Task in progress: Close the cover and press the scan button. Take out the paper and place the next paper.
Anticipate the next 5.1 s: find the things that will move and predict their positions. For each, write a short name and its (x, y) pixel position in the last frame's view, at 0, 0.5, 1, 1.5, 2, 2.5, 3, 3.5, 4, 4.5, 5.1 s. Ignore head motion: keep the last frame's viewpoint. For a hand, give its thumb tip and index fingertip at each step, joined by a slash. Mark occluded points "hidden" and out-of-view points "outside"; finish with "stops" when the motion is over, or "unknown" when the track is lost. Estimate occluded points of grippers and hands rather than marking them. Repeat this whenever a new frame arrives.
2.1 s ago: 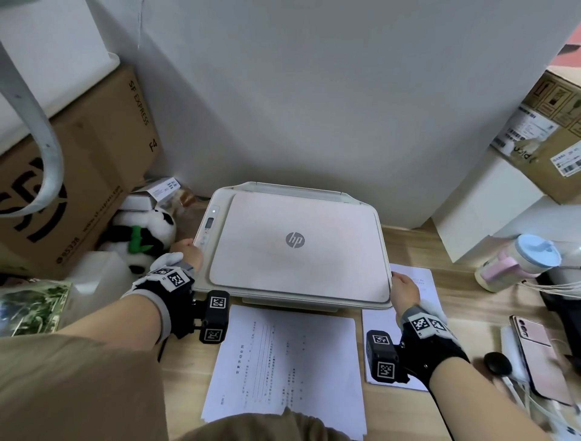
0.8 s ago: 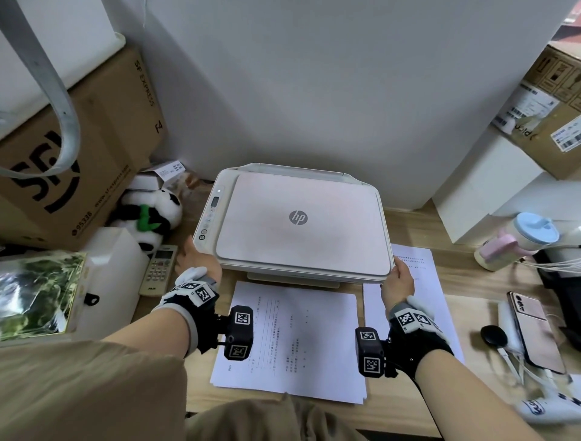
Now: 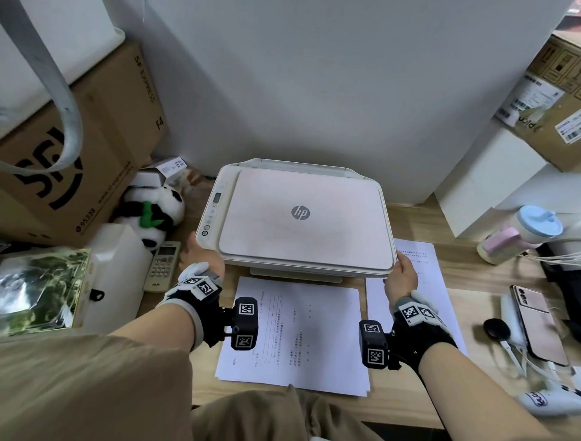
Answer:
pale pink HP scanner lid: (305, 218) (305, 218) (305, 218) (305, 218) (305, 218) (305, 218) (305, 213) (321, 133) (322, 113) stops
printed form sheet: hidden hidden hidden hidden hidden hidden hidden (311, 155) (312, 135) (294, 152) (305, 212)
left hand: (204, 247)/(195, 238) (203, 243)/(194, 236) (204, 245)/(192, 234) (202, 246)/(192, 235) (202, 249)/(195, 235) (224, 222)/(221, 217) (225, 208)/(218, 215) (224, 108)/(239, 110) (240, 129)/(246, 119) (237, 164)/(241, 163) (239, 199)/(239, 200)
right hand: (400, 262)/(392, 251) (399, 261)/(393, 250) (398, 262)/(392, 250) (399, 262)/(392, 251) (398, 262)/(392, 251) (393, 260)/(391, 250) (409, 253)/(401, 241) (394, 215)/(385, 207) (385, 210)/(375, 205) (387, 212)/(378, 208) (360, 226)/(358, 228)

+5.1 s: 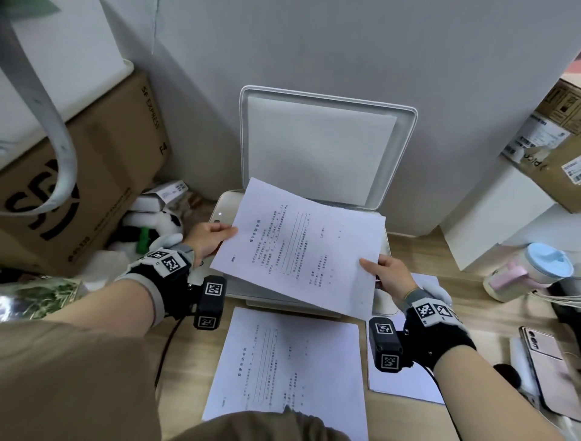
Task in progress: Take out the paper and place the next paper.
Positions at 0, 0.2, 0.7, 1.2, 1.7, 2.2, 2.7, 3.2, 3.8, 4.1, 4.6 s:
printed form sheet: (302, 247) (303, 254) (404, 224) (436, 309) (415, 336) (412, 313) stops
printed form sheet: (289, 368) (289, 368) (289, 368) (289, 368) (289, 368) (289, 368) (291, 371) (298, 370) (323, 346) (330, 292) (311, 215)
left hand: (237, 229)/(236, 230) (237, 224)/(237, 223) (267, 292)/(263, 313) (254, 321)/(259, 332) (240, 320)/(244, 328) (231, 329)/(231, 331) (228, 342)/(228, 345) (229, 340)/(228, 344) (261, 335)/(250, 336) (260, 257)/(256, 261) (232, 175)/(246, 197)
right hand: (360, 260)/(358, 262) (362, 277)/(363, 280) (416, 292)/(423, 300) (423, 359)/(427, 372) (404, 413)/(410, 407) (365, 365)/(362, 366) (349, 350)/(361, 367) (366, 353)/(366, 350) (393, 330)/(396, 333) (405, 276)/(405, 289) (404, 216)/(387, 224)

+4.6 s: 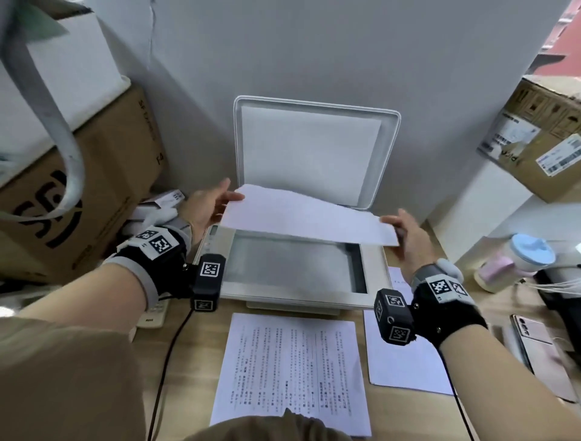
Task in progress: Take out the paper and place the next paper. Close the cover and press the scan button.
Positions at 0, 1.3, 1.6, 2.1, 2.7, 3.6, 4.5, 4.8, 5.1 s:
pale pink HP scanner lid: (312, 154) (312, 154) (312, 154) (312, 154) (312, 150) (302, 242) (300, 250) stops
printed form sheet: (307, 216) (297, 248) (295, 248) (294, 249) (295, 251) hidden hidden hidden hidden
left hand: (230, 181)/(244, 201) (261, 262)/(252, 238) (260, 261)/(251, 237) (262, 249)/(252, 230) (247, 165)/(235, 148) (225, 243)/(231, 242) (202, 245)/(202, 245) (208, 241)/(205, 245) (205, 244)/(206, 250)
right hand: (395, 213)/(379, 222) (338, 269)/(344, 252) (337, 268)/(343, 250) (346, 257)/(348, 246) (376, 247)/(373, 236) (387, 260)/(386, 260) (389, 267)/(382, 264) (387, 265)/(385, 265) (391, 267)/(388, 266)

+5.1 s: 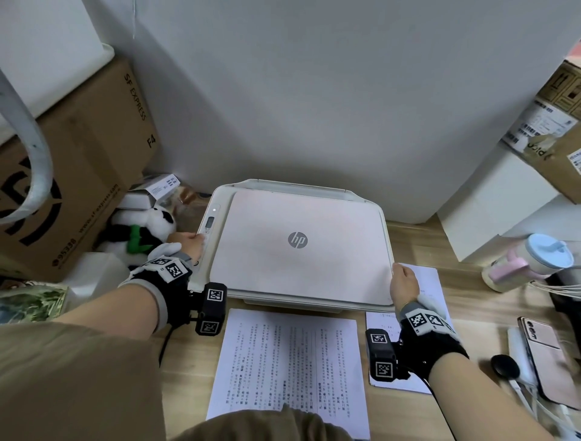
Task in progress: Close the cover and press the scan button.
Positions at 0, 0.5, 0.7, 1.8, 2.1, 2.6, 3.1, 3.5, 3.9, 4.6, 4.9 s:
left hand: (199, 236)/(201, 243) (193, 253)/(189, 256) (190, 267)/(181, 256) (190, 280)/(175, 263) (189, 279)/(176, 263) (189, 279)/(177, 263) (188, 279)/(176, 264) (188, 279)/(175, 263) (188, 279)/(176, 263) (188, 279)/(175, 263) (193, 277)/(179, 261)
right hand: (397, 266)/(393, 264) (403, 289)/(393, 280) (402, 294)/(394, 284) (400, 298)/(394, 286) stops

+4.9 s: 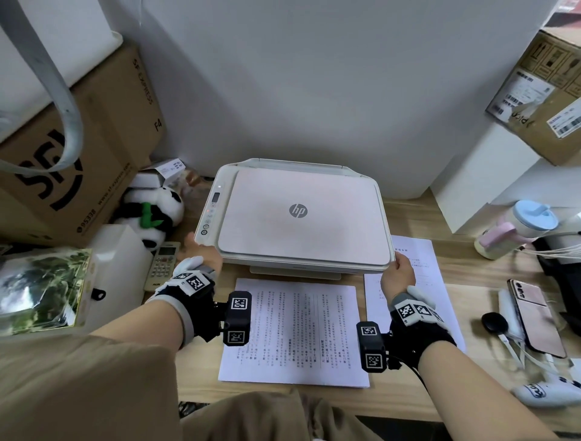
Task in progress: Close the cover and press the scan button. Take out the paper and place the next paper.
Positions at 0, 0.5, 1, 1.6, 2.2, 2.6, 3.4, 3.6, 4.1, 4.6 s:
pale pink HP scanner lid: (302, 216) (303, 216) (314, 155) (317, 116) stops
printed form sheet: hidden hidden (302, 215) (300, 216) (313, 199) (328, 201) (406, 218) (422, 243) (417, 290) (412, 288)
left hand: (203, 245)/(190, 233) (219, 226)/(217, 229) (206, 133)/(218, 138) (251, 110)/(222, 90) (250, 195)/(237, 187) (253, 186)/(271, 191) (286, 222)/(299, 225) (283, 279)/(296, 290) (249, 296)/(254, 301) (235, 297)/(238, 297)
right hand: (395, 262)/(392, 253) (397, 248)/(388, 243) (397, 228)/(388, 221) (343, 228)/(360, 214) (370, 216)/(363, 210) (390, 214)/(386, 206) (429, 269)/(430, 276) (424, 294)/(427, 295) (404, 333)/(408, 343) (388, 317)/(386, 330)

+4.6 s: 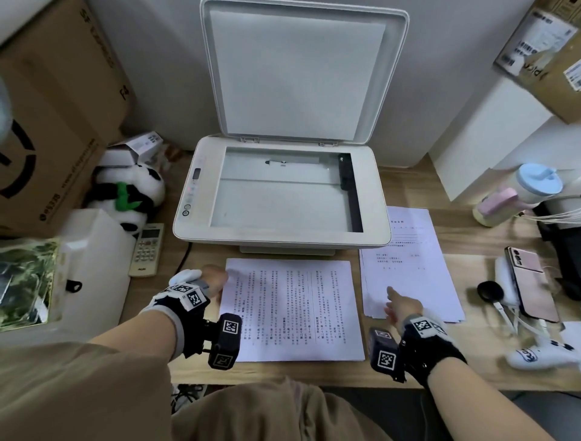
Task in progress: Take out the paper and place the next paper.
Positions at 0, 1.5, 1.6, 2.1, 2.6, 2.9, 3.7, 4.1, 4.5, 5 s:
sheet with dense printed text: (290, 308) (300, 307) (303, 305) (310, 307) (318, 211) (321, 142) (289, 190) stops
left hand: (226, 278)/(228, 278) (229, 285)/(226, 277) (234, 283)/(229, 273) (252, 277)/(242, 282) (237, 169)/(239, 174) (192, 92)/(221, 117) (221, 196)/(223, 198) (249, 204)/(238, 183) (250, 202)/(238, 180) (251, 192)/(240, 178)
right hand: (384, 290)/(382, 303) (363, 288)/(357, 285) (366, 287)/(360, 285) (371, 286)/(371, 282) (398, 188)/(397, 188) (430, 125)/(404, 133) (350, 206)/(351, 203) (333, 211)/(340, 192) (333, 209)/(340, 189) (340, 196)/(347, 185)

